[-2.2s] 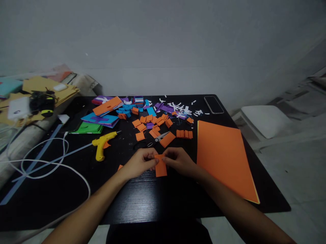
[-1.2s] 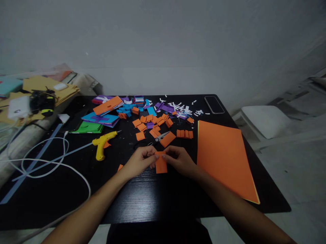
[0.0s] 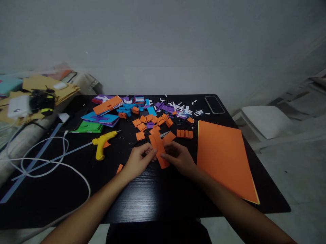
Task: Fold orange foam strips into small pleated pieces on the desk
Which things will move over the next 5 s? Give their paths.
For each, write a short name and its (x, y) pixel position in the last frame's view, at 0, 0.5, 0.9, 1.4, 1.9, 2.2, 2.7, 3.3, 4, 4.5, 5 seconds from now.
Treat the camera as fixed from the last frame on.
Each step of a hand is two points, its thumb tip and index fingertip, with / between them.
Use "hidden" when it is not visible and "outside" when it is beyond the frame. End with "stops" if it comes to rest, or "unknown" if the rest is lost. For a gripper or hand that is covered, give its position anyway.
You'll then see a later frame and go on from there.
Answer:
creased orange strip: (160, 151) (157, 150) (161, 149) (161, 149) (161, 150) (161, 151) (162, 154) (162, 160) (163, 153) (164, 153) (165, 156)
left hand: (158, 150)/(155, 157) (157, 153)/(157, 143) (158, 151)/(157, 143) (155, 150)/(157, 145) (155, 150)/(157, 149) (158, 154)/(159, 148) (155, 158)/(161, 148) (154, 163)/(166, 159) (156, 157)/(160, 155) stops
right hand: (160, 156)/(162, 149) (164, 149)/(163, 147) (163, 152)/(166, 143) (165, 151)/(165, 143) (163, 152)/(163, 146) (164, 150)/(164, 146) (164, 152)/(166, 142) (161, 157)/(164, 148) (161, 156)/(162, 150) (161, 156)/(163, 149) (161, 157)/(165, 148)

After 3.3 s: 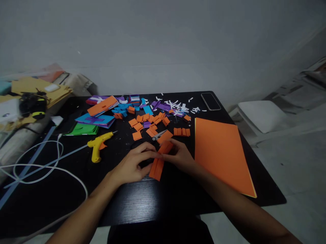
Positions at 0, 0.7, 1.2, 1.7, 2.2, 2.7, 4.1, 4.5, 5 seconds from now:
creased orange strip: (159, 159) (160, 152) (161, 153) (163, 155) (162, 154) (162, 159) (163, 156) (159, 154) (156, 158)
left hand: (152, 163)/(164, 158) (153, 157)/(157, 155) (156, 158)/(157, 154) (156, 158)/(159, 154) (154, 158)/(159, 155) (154, 159)/(162, 153) (162, 164)/(162, 147) (158, 156)/(160, 149) (156, 151)/(155, 147)
right hand: (158, 156)/(161, 147) (158, 156)/(159, 149) (158, 155)/(160, 148) (158, 156)/(162, 147) (159, 156)/(159, 146) (161, 158)/(159, 152) (163, 149)/(162, 148) (161, 150)/(162, 149) (156, 158)/(157, 150)

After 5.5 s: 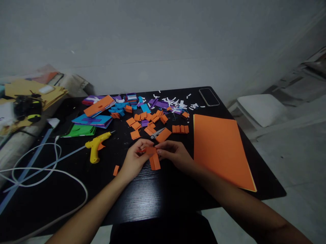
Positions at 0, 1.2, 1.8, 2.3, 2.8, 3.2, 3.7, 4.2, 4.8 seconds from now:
left hand: (155, 150)/(153, 145) (153, 159)/(155, 147) (154, 152)/(152, 144) (152, 153)/(152, 146) (153, 151)/(155, 150) (152, 149)/(151, 150) (153, 152)/(154, 152) (154, 153)/(156, 155) (154, 152)/(154, 151)
right hand: (157, 152)/(156, 149) (158, 162)/(152, 155) (161, 152)/(154, 150) (159, 151)/(156, 149) (159, 150)/(159, 151) (165, 139)/(157, 144) (157, 151)/(156, 150) (158, 152)/(158, 150) (156, 157)/(157, 153)

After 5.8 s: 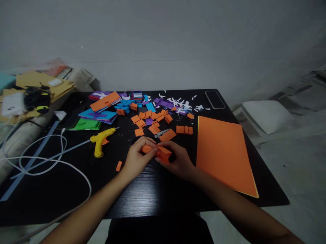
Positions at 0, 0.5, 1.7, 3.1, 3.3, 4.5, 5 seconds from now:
right hand: (157, 158)/(158, 147) (160, 154)/(160, 142) (161, 150)/(162, 143) (161, 151)/(162, 153) (161, 152)/(161, 153) (162, 151)/(166, 149) (161, 150)/(161, 147)

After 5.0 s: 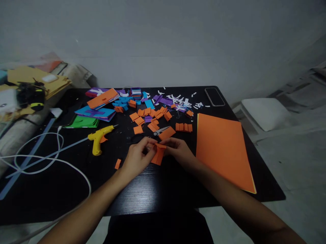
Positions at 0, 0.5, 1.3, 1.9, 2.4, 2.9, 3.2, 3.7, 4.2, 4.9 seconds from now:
creased orange strip: (159, 152) (160, 153) (160, 155) (158, 153) (158, 154) (164, 147) (164, 149) (161, 153) (166, 149) (163, 153)
left hand: (155, 147)/(157, 144) (154, 148)/(157, 144) (156, 148)/(159, 147) (155, 149)/(157, 150) (156, 149)/(157, 149) (158, 150)/(159, 144) (158, 150)/(160, 144) (157, 145)/(160, 143) (161, 149)/(162, 143) (164, 144)/(163, 148)

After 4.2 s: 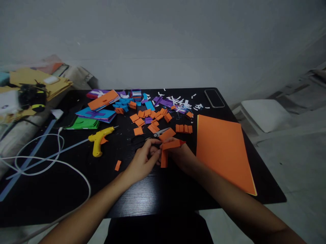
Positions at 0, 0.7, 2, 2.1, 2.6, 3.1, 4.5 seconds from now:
creased orange strip: (166, 150) (163, 154) (164, 151) (164, 151) (161, 150) stops
left hand: (162, 151)/(162, 144) (164, 145)/(163, 149) (159, 152)/(162, 149) (159, 152)/(162, 148) (158, 150)/(159, 147) (159, 148)/(159, 147) (154, 150)/(159, 144)
right hand: (164, 147)/(165, 145) (162, 149)/(166, 144) (168, 146)/(165, 145) (168, 145)/(164, 144) (167, 145)/(163, 151) (161, 148)/(159, 150) (162, 149)/(160, 143)

